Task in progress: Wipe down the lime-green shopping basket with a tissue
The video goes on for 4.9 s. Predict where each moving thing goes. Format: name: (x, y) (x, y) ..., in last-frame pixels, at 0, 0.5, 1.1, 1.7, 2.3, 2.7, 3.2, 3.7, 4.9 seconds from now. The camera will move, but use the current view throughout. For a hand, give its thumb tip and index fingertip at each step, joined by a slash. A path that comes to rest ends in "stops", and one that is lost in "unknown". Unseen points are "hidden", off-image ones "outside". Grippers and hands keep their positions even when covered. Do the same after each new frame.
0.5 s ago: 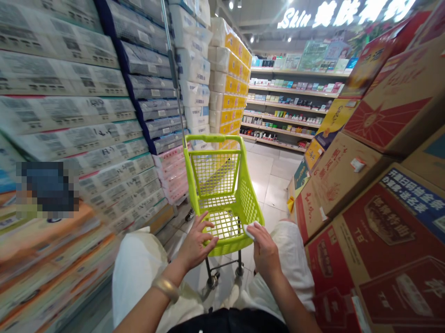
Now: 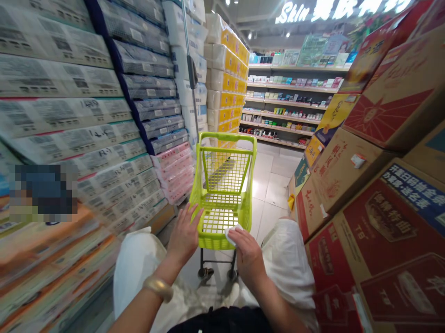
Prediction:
white tissue: (232, 234) (235, 226) (226, 232) (233, 222) (216, 247) (214, 250) (223, 239) (231, 222) (224, 229)
left hand: (194, 228)/(206, 211) (220, 246)/(218, 241) (226, 249)/(218, 245) (222, 250)/(216, 255) (218, 252)/(212, 255) (216, 254)/(212, 256) (217, 253)/(211, 256) (218, 251)/(211, 257) (216, 258)/(207, 261)
right hand: (238, 243)/(225, 234) (240, 240)/(227, 233) (234, 238)/(221, 235) (238, 233)/(226, 229) (227, 251)/(214, 250) (228, 254)/(214, 253) (232, 246)/(218, 246) (237, 232)/(223, 230) (231, 240)/(217, 238)

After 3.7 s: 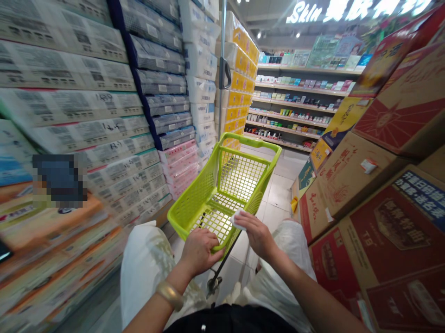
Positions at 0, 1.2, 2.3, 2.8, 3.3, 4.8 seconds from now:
lime-green shopping basket cart: (224, 196) (223, 197) (217, 197) (217, 198) stops
white tissue: (238, 220) (231, 227) (217, 229) (232, 219) (224, 226) (214, 237)
left hand: (223, 248)/(216, 254) (221, 255)/(212, 257) (208, 225)/(210, 221) (217, 233)/(220, 233) (214, 239)/(214, 241) (212, 252)/(204, 255)
right hand: (243, 230)/(230, 227) (237, 238)/(223, 235) (225, 236)/(211, 234) (237, 228)/(224, 223) (231, 234)/(218, 229) (224, 243)/(210, 240)

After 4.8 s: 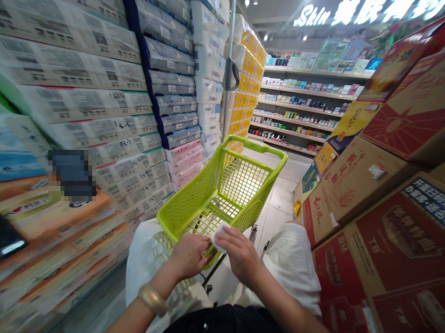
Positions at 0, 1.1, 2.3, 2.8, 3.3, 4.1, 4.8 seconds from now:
white tissue: (219, 236) (242, 222) (234, 227) (239, 222) (250, 212) (249, 213) (246, 217)
left hand: (216, 251)/(208, 254) (227, 242)/(224, 243) (229, 235)/(226, 245) (229, 239)/(227, 245) stops
right hand: (229, 242)/(215, 238) (248, 233)/(234, 225) (246, 233)/(232, 227) (246, 232)/(233, 226) (254, 225)/(241, 217) (252, 226)/(239, 218) (249, 230)/(235, 222)

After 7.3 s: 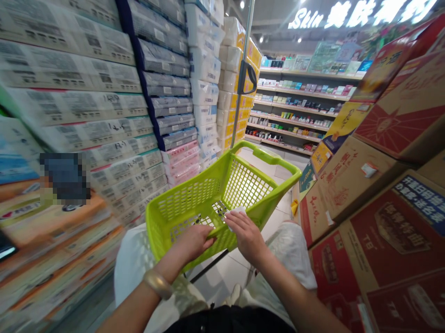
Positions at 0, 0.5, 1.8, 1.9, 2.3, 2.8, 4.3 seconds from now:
lime-green shopping basket cart: (218, 203) (220, 204) (228, 208) stops
white tissue: (236, 213) (240, 211) (246, 217) (260, 215) (251, 218) (256, 217) (263, 215)
left hand: (213, 239)/(213, 241) (234, 230)/(226, 222) (230, 233)/(225, 235) (230, 234)/(224, 237) (230, 236)/(225, 239) (229, 236)/(223, 239) (229, 232)/(222, 240)
right hand: (239, 226)/(224, 218) (242, 224)/(228, 215) (253, 229)/(238, 219) (264, 226)/(249, 214) (258, 231)/(243, 220) (261, 230)/(246, 218) (264, 225)/(251, 214)

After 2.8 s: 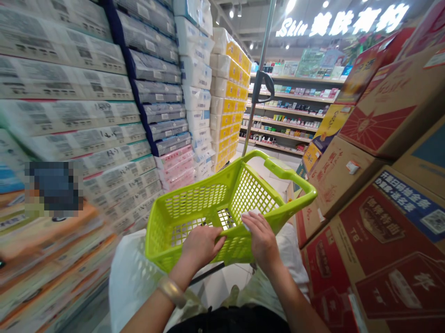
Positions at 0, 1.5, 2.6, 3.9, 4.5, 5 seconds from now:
white tissue: (249, 216) (255, 214) (235, 223) (245, 217) (237, 224) (237, 223)
right hand: (253, 229)/(239, 218) (256, 224)/(244, 214) (241, 233)/(227, 225) (249, 229)/(235, 220) (245, 235)/(230, 226) (240, 236)/(226, 229)

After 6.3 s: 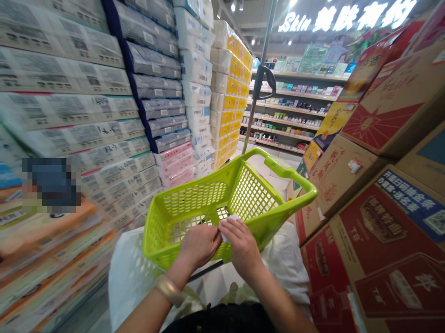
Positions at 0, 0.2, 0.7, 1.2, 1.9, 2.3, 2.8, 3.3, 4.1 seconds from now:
white tissue: (228, 224) (245, 217) (262, 209) (285, 202) (274, 206) (268, 211) (278, 214) (289, 214) (294, 217)
left hand: (222, 232)/(216, 239) (223, 232)/(216, 240) (223, 231)/(215, 240) (211, 224)/(205, 227) (263, 228)/(265, 210) (255, 230)/(260, 213) (243, 226)/(250, 216) (243, 227)/(249, 217) (241, 227)/(245, 219)
right hand: (237, 234)/(222, 225) (249, 228)/(234, 216) (265, 221)/(251, 209) (286, 214)/(272, 200) (281, 216)/(267, 203) (278, 219)/(262, 206) (283, 224)/(267, 208) (289, 226)/(273, 209) (298, 230)/(284, 215)

